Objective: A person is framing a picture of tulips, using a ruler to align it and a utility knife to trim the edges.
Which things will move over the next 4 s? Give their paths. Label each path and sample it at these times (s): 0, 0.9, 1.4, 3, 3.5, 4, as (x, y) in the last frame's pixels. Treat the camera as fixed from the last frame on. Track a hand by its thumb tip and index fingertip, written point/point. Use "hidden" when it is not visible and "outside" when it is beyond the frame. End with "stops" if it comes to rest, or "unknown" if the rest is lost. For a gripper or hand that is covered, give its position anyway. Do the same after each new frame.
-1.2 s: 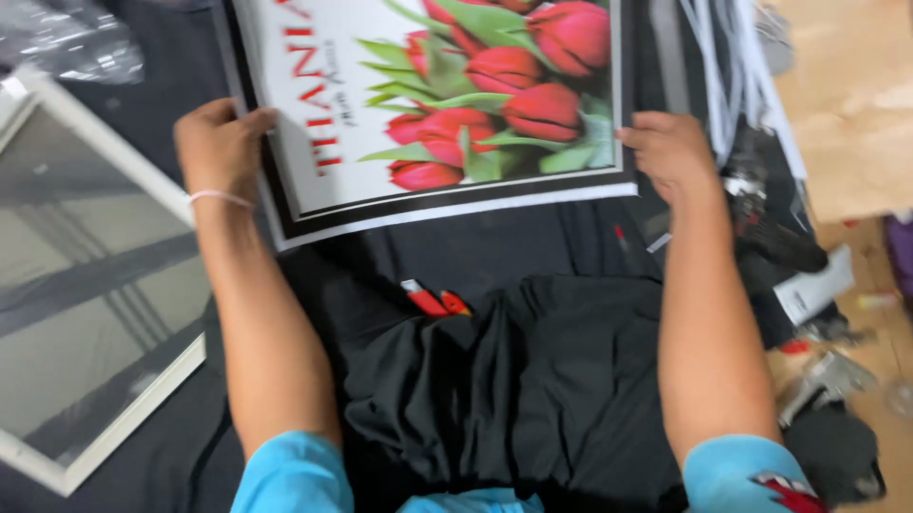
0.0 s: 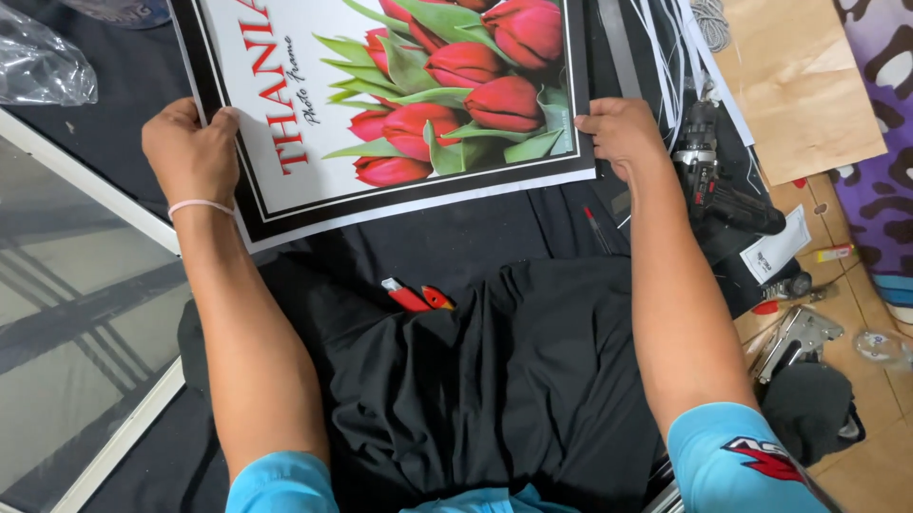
red tulip print with white backing sheet: (388, 68) (445, 60) (445, 129) (450, 68) (519, 48) (482, 54)
left hand: (223, 116)/(180, 139) (418, 162)/(412, 159) (397, 198)/(375, 195) unknown
right hand: (573, 117)/(578, 113) (613, 168)/(621, 156) (587, 278)/(598, 271) (623, 165)/(615, 130) (533, 148)/(529, 149) (474, 184)/(487, 168)

